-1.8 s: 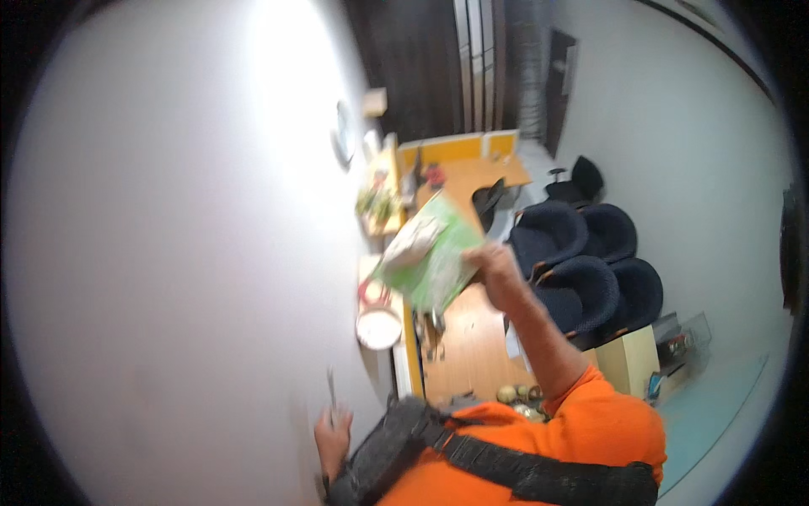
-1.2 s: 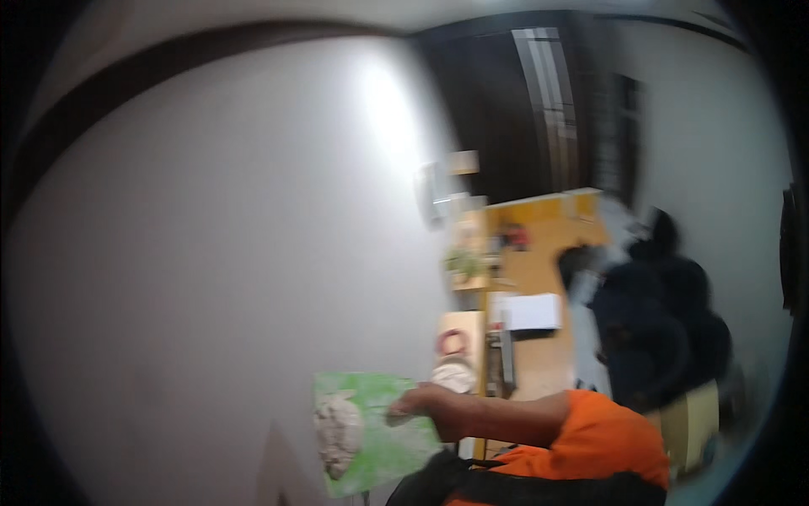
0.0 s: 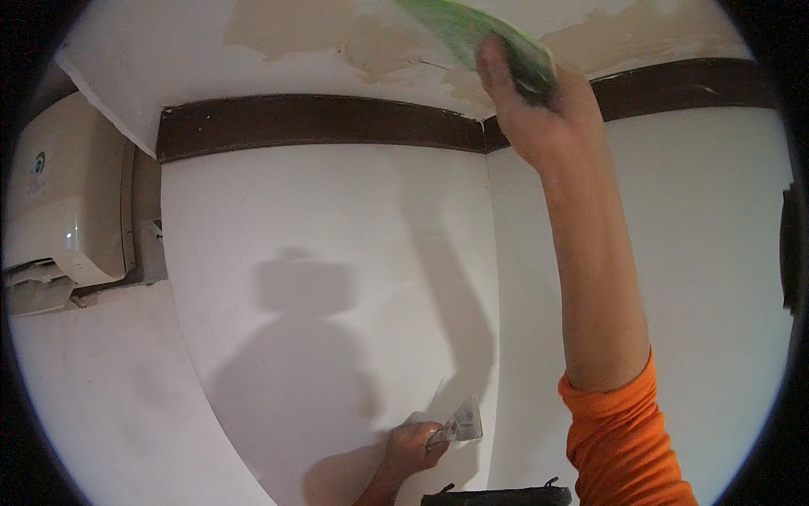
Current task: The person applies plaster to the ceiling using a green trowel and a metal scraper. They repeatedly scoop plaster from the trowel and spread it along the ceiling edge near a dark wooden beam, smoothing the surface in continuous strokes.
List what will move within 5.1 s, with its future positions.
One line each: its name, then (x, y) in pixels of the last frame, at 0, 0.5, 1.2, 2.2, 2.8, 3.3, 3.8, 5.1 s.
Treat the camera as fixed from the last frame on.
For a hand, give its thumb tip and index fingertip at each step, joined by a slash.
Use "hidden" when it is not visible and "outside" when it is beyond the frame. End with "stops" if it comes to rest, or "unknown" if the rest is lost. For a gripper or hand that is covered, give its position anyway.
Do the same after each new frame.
green plastic trowel: (470, 35) (381, 47) (538, 49) (386, 101) (569, 118) (404, 23) (481, 121) (315, 105)
metal scraper: (460, 426) (449, 426) (450, 441) (452, 442) (450, 435) (453, 446) (450, 445) (462, 446)
left hand: (451, 440)/(441, 427) (438, 443)/(428, 427) (437, 454)/(430, 438) (443, 457)/(435, 445) (439, 453)/(430, 438) (440, 458)/(434, 443) (443, 455)/(434, 446) (446, 460)/(442, 444)
right hand: (488, 60)/(507, 64) (429, 64)/(434, 60) (545, 80)/(548, 77) (421, 67)/(394, 58) (615, 135)/(604, 117) (352, 59)/(389, 33) (513, 108)/(501, 96) (348, 65)/(336, 70)

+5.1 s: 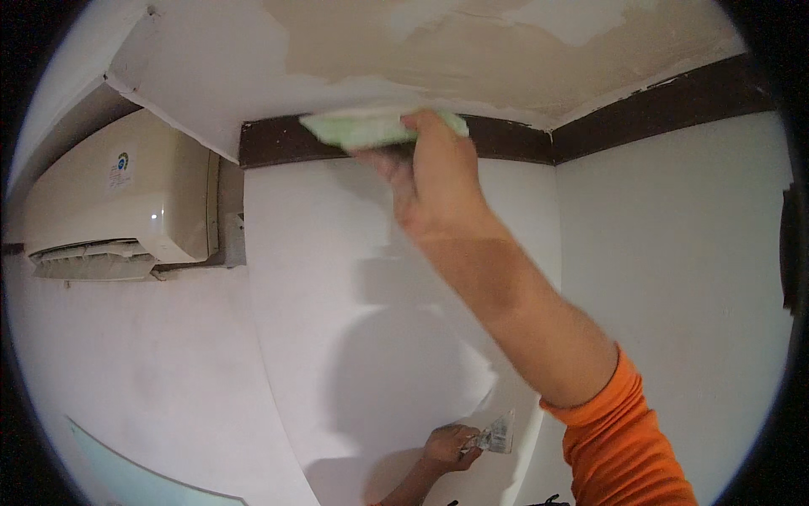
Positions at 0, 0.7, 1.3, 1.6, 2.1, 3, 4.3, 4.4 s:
green plastic trowel: (377, 128) (608, 271) (599, 358) (601, 370) (609, 367) (577, 208) outside outside
metal scraper: (494, 436) (463, 364) (479, 143) (530, 146) (458, 100) (451, 140) (513, 276) (511, 283)
left hand: (477, 448)/(475, 433) (460, 386)/(445, 371) (445, 178)/(410, 126) (478, 185)/(468, 131) (507, 139)/(483, 120) (455, 177)/(466, 181) (488, 284)/(495, 302) (486, 288)/(492, 305)
right hand: (399, 99)/(391, 99) (636, 282)/(629, 268) (630, 371)/(627, 344) (631, 386)/(628, 355) (633, 385)/(635, 356) (572, 234)/(610, 221) outside outside

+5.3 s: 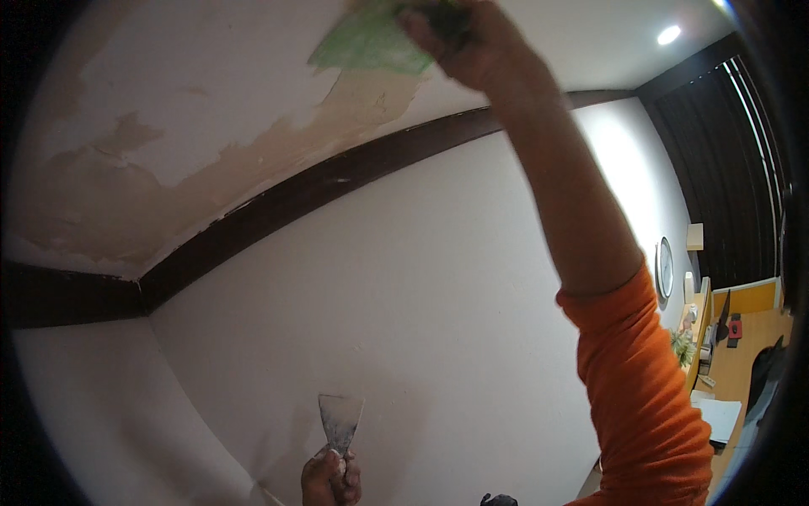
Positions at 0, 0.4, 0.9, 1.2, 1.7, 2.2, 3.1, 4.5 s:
green plastic trowel: (373, 38) (501, 104) (491, 333) (472, 365) (482, 398) (535, 376) (521, 383) (397, 66)
metal scraper: (340, 424) (345, 419) (418, 405) (416, 414) (424, 430) (430, 423) (453, 413) (408, 414)
left hand: (327, 447)/(345, 451) (336, 448)/(354, 454) (402, 433)/(418, 448) (401, 440)/(416, 457) (389, 455)/(404, 474) (411, 447)/(422, 464) (432, 433)/(426, 422) (400, 440)/(396, 433)
right hand: (413, 20)/(433, 25) (550, 118)/(538, 107) (508, 373)/(507, 352) (490, 402)/(488, 387) (510, 409)/(490, 398) (540, 407)/(542, 398) (560, 387)/(550, 376) (385, 127)/(408, 54)

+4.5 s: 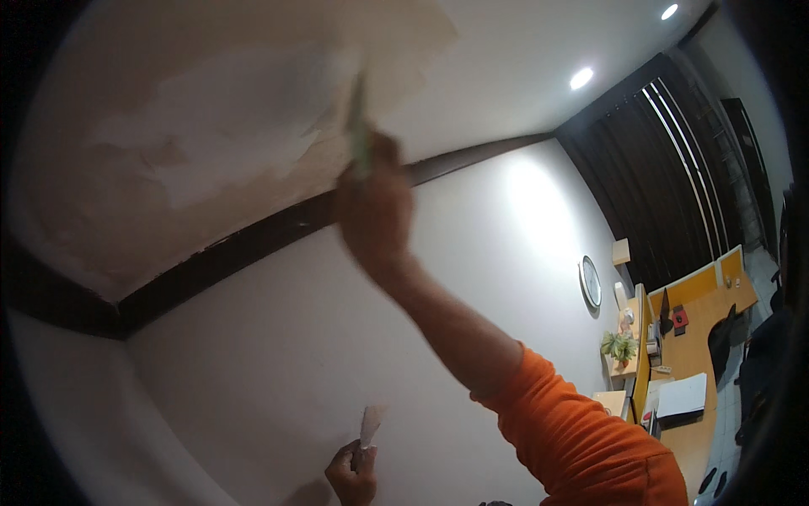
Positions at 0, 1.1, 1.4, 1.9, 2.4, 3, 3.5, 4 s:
green plastic trowel: (360, 124) (427, 32) (396, 136) (393, 11) (407, 95) (398, 92) (429, 108) (354, 142)
right hand: (348, 168)/(369, 115) (401, 83)/(424, 46) (393, 157)/(404, 145) (364, 45)/(376, 36) (396, 144)/(407, 88) (367, 145)/(393, 106) (414, 141)/(429, 120) (361, 152)/(379, 143)

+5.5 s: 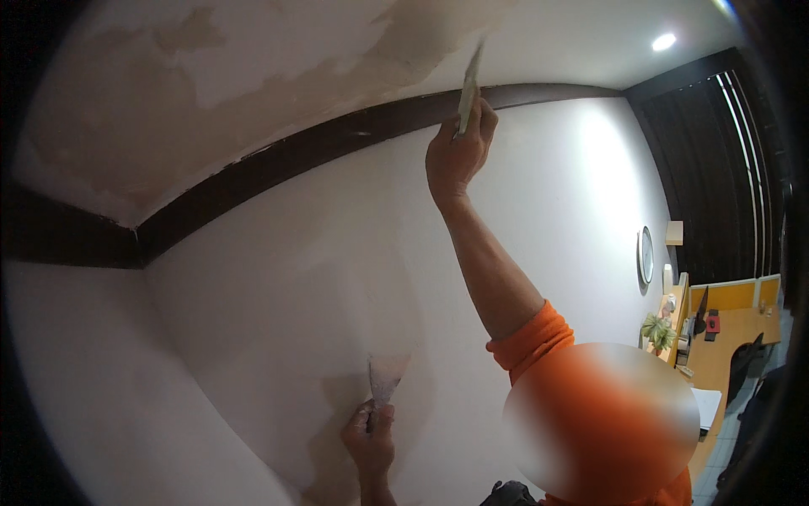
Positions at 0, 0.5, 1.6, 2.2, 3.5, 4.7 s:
green plastic trowel: (469, 89) (312, 99) (423, 237) (407, 297) (464, 91) (444, 121)
metal scraper: (386, 379) (375, 381) (338, 356) (362, 356) (335, 359) (301, 375)
left hand: (387, 408)/(385, 412) (378, 407)/(381, 414) (342, 392)/(350, 408) (349, 394)/(363, 405) (337, 390)/(326, 381) (317, 394)/(317, 400)
right hand: (450, 117)/(475, 83) (305, 150)/(331, 99) (437, 278)/(434, 259) (441, 303)/(420, 284) (469, 84)/(461, 83) (468, 119)/(461, 116)

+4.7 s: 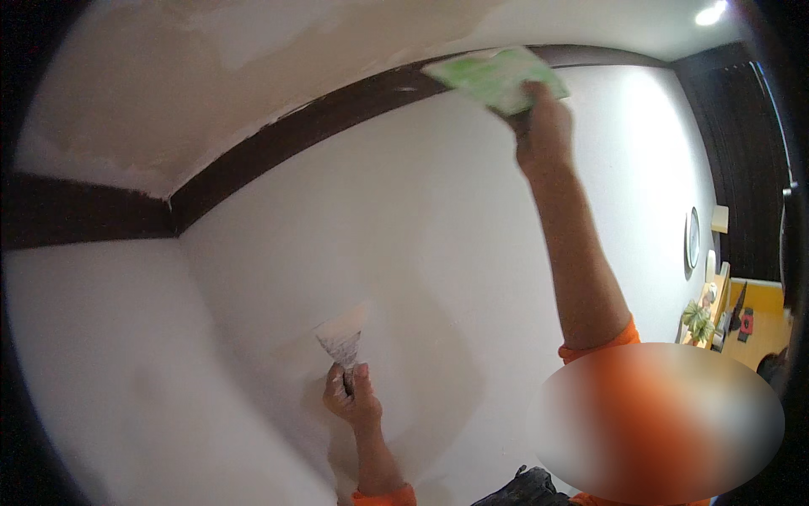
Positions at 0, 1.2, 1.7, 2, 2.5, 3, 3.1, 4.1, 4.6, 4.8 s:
green plastic trowel: (498, 78) (454, 23) outside hidden (145, 3) (160, 7) outside hidden hidden (144, 115)
metal scraper: (343, 342) (343, 331) (346, 325) (361, 315) (356, 316) (342, 321) (341, 322) (368, 313) (366, 316) (362, 315)
left hand: (358, 362)/(358, 368) (356, 355)/(353, 358) (356, 351)/(355, 349) (368, 348)/(360, 343) (363, 349)/(363, 352) (356, 351)/(359, 353) (354, 352)/(357, 353) (374, 345)/(366, 340) stops
right hand: (525, 77)/(516, 74) (455, 69)/(472, 25) (451, 31)/outside outside (179, 56)/outside (228, 41)/outside outside unknown

